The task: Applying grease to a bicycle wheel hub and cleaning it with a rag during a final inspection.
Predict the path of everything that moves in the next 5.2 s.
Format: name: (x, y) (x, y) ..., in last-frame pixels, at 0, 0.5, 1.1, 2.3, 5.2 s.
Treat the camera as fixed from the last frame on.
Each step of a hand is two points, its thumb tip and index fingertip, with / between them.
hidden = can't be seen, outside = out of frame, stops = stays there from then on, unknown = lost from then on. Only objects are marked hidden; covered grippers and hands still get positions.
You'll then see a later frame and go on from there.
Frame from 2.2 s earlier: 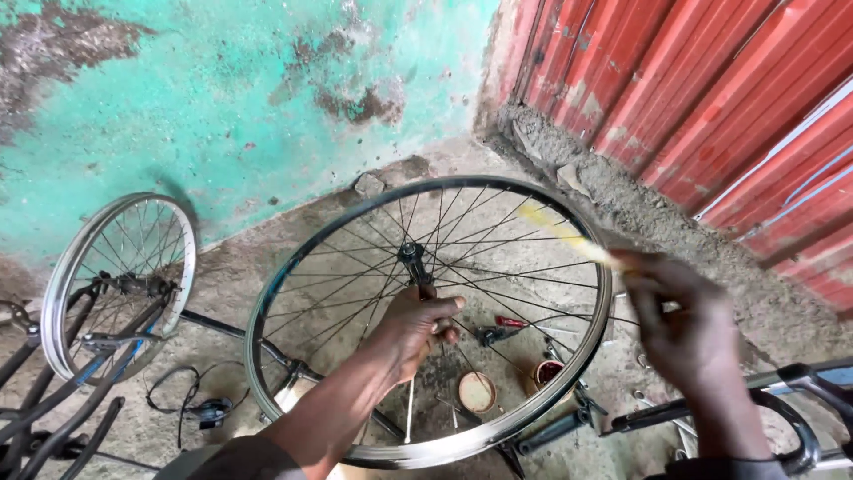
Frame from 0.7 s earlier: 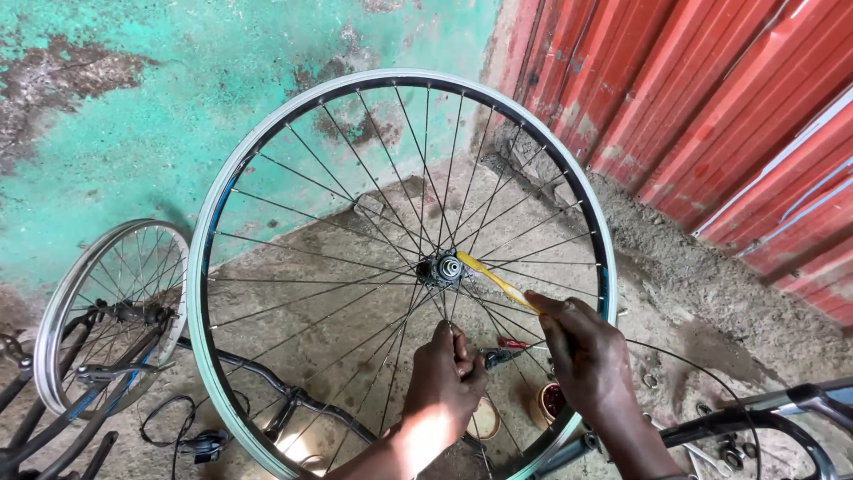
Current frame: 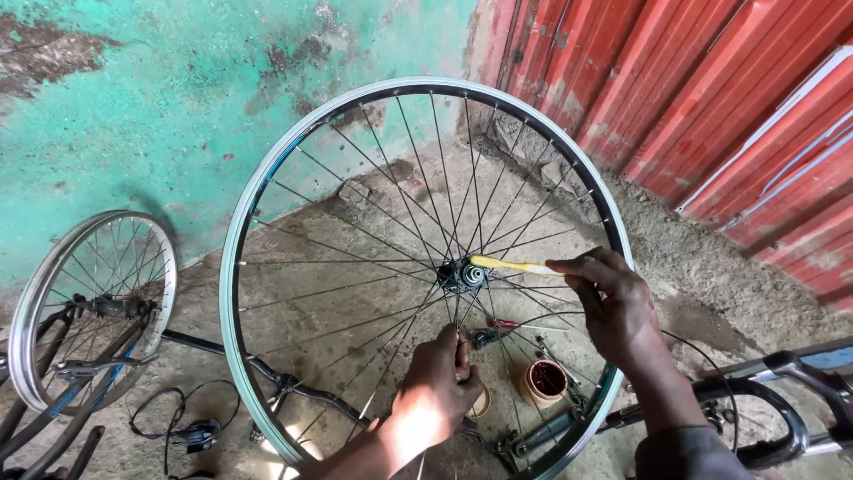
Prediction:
black and silver bicycle wheel: (457, 276) (489, 307) (487, 308) (474, 298) (326, 185)
yellow toothbrush: (520, 267) (537, 286) (519, 293) (531, 298) hidden
left hand: (474, 379)/(464, 365) (465, 406)/(467, 392) (461, 411)/(466, 390) (457, 404)/(455, 371) (320, 157)/(317, 159)
right hand: (571, 280)/(554, 268) (568, 288)/(565, 283) (560, 291)/(556, 289) (563, 296)/(559, 295) (465, 374)/(470, 380)

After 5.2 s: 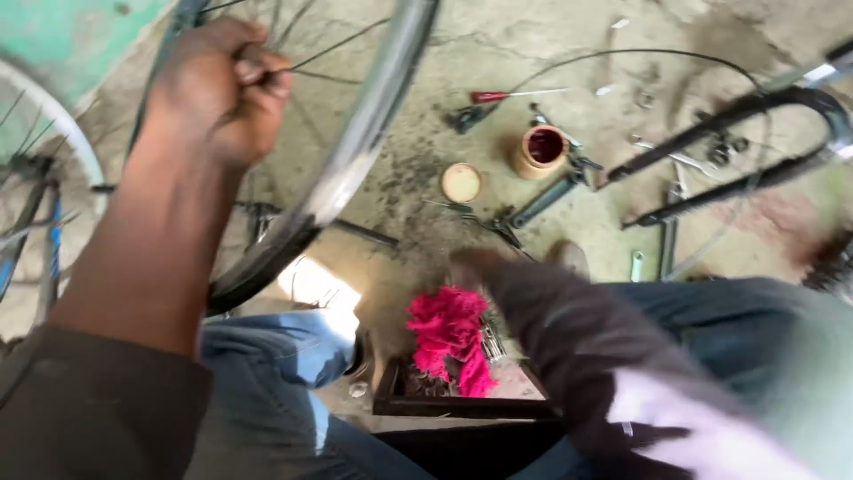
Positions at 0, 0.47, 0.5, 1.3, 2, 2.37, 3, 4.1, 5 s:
black and silver bicycle wheel: (267, 73) (326, 57) (323, 56) (354, 159) (433, 172) (432, 175) (413, 158) (387, 139) (424, 155)
pink rag: (449, 339) (449, 328) (445, 321) (576, 131) (478, 197) (500, 198) (509, 194) (485, 183) (502, 225)
left hand: (249, 35)/(246, 38) (305, 26)/(306, 29) (305, 35)/(308, 38) (390, 247)/(378, 234) (430, 245)/(432, 238) (438, 258)/(438, 229) (413, 242)/(416, 221) (407, 226)/(396, 205) (400, 227)/(415, 239)
right hand: (456, 268)/(462, 272) (448, 301)/(441, 292) (449, 289)/(442, 282) (625, 106)/(619, 91) (467, 140)/(474, 150) (462, 142)/(471, 147) (431, 184)/(433, 178) (505, 143)/(515, 127) (460, 145)/(446, 131)

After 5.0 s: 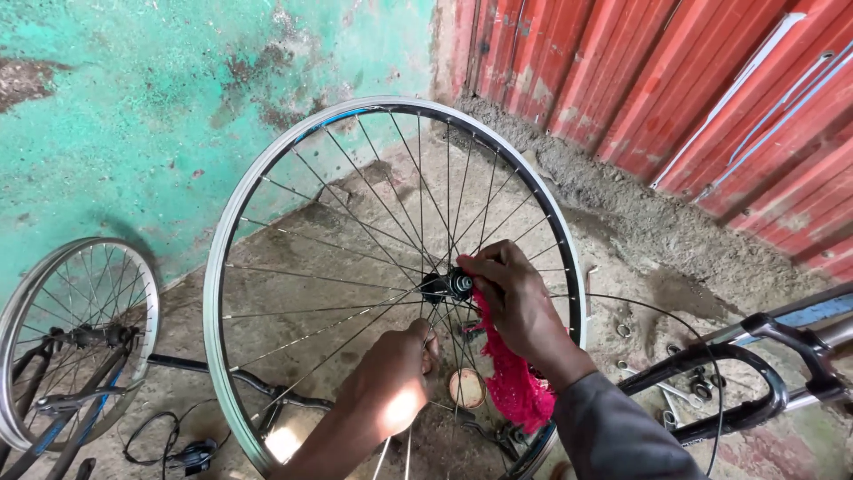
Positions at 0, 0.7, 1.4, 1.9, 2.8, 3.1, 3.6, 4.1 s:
black and silver bicycle wheel: (443, 285) (441, 302) (439, 313) (432, 328) (419, 336) (419, 337) (416, 333) (424, 338)
pink rag: (513, 367) (500, 361) (502, 373) (480, 386) (473, 407) (474, 409) (474, 401) (481, 400)
left hand: (416, 354)/(430, 366) (399, 382)/(417, 370) (402, 392)/(415, 384) (399, 397)/(414, 369) (386, 401)/(399, 397) (379, 404)/(404, 391) (389, 405)/(402, 391) (399, 412)/(405, 404)
right hand: (476, 281)/(463, 267) (473, 295)/(471, 277) (486, 315)/(488, 312) (475, 324)/(456, 317) (459, 333)/(444, 340) (465, 336)/(439, 346) (461, 338)/(439, 327) (470, 338)/(451, 327)

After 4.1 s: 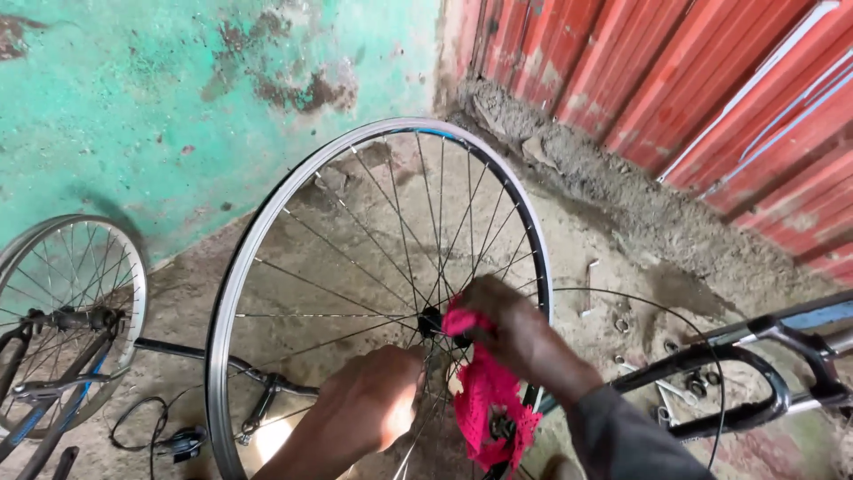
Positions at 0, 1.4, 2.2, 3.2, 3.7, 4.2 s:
black and silver bicycle wheel: (431, 321) (441, 271) (445, 271) (432, 275) (441, 287) (449, 284)
pink rag: (488, 387) (518, 331) (553, 340) (546, 333) (561, 344) (560, 343)
left hand: (403, 395)/(410, 388) (432, 354)/(430, 339) (446, 355)/(441, 341) (435, 368)/(435, 348) (453, 371)/(449, 346) (451, 379)/(447, 360)
right hand: (478, 323)/(459, 311) (478, 271)/(484, 273) (478, 297)/(472, 279) (467, 306)/(457, 280) (466, 307)/(455, 279) (485, 273)/(489, 266)

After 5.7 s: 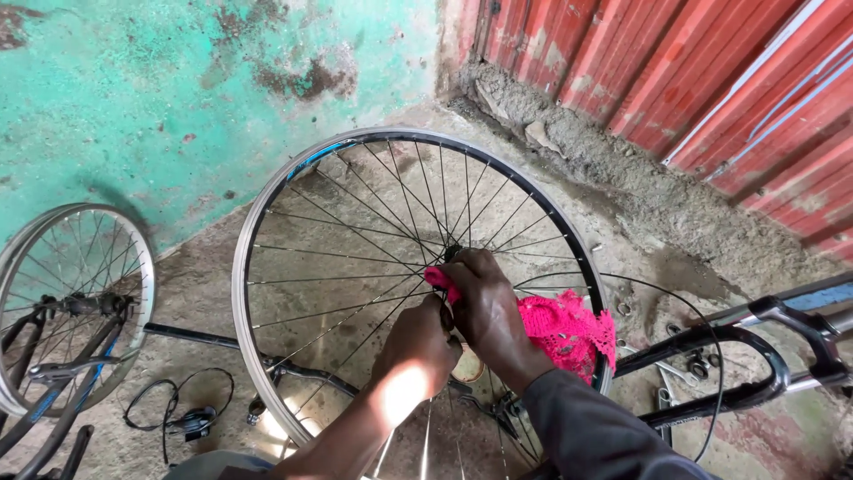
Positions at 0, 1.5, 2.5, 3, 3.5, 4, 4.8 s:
black and silver bicycle wheel: (444, 264) (445, 214) (469, 236) (406, 245) (387, 255) (410, 274) (391, 258)
pink rag: (553, 327) (504, 302) (438, 327) (435, 362) (481, 303) (487, 322) (453, 274)
left hand: (451, 346)/(447, 323) (431, 266)/(422, 263) (476, 283)/(430, 205) (448, 255)/(396, 185) (334, 195)/(347, 158) (360, 213)/(379, 174) (313, 192)/(338, 157)
right hand: (443, 286)/(440, 267) (487, 273)/(493, 272) (458, 280)/(457, 290) (432, 279)/(445, 315) (483, 254)/(476, 235) (448, 263)/(444, 249) (432, 276)/(437, 267)

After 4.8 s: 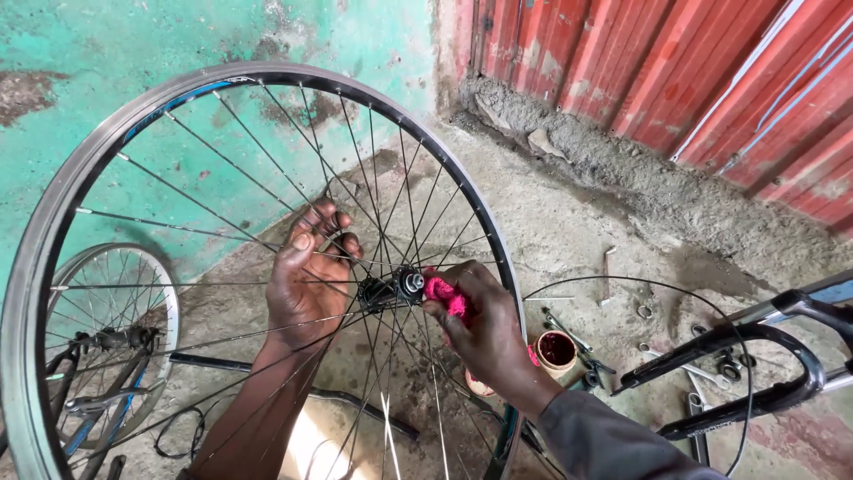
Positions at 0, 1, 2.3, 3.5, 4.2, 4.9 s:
black and silver bicycle wheel: (386, 291) (352, 285) (360, 293) (344, 298) (346, 301) (349, 303)
pink rag: (449, 300) (421, 345) (450, 345) (471, 330) (484, 323) (493, 319)
left hand: (306, 236)/(329, 201) (277, 238)/(289, 217) (311, 232)/(317, 214) (316, 232)/(309, 224) (319, 236)/(310, 227) (328, 236)/(319, 227)
right hand: (428, 304)/(434, 295) (428, 355)/(402, 349) (449, 297)/(439, 292) (494, 284)/(496, 312) (482, 274)/(485, 298) (521, 269)/(473, 287)

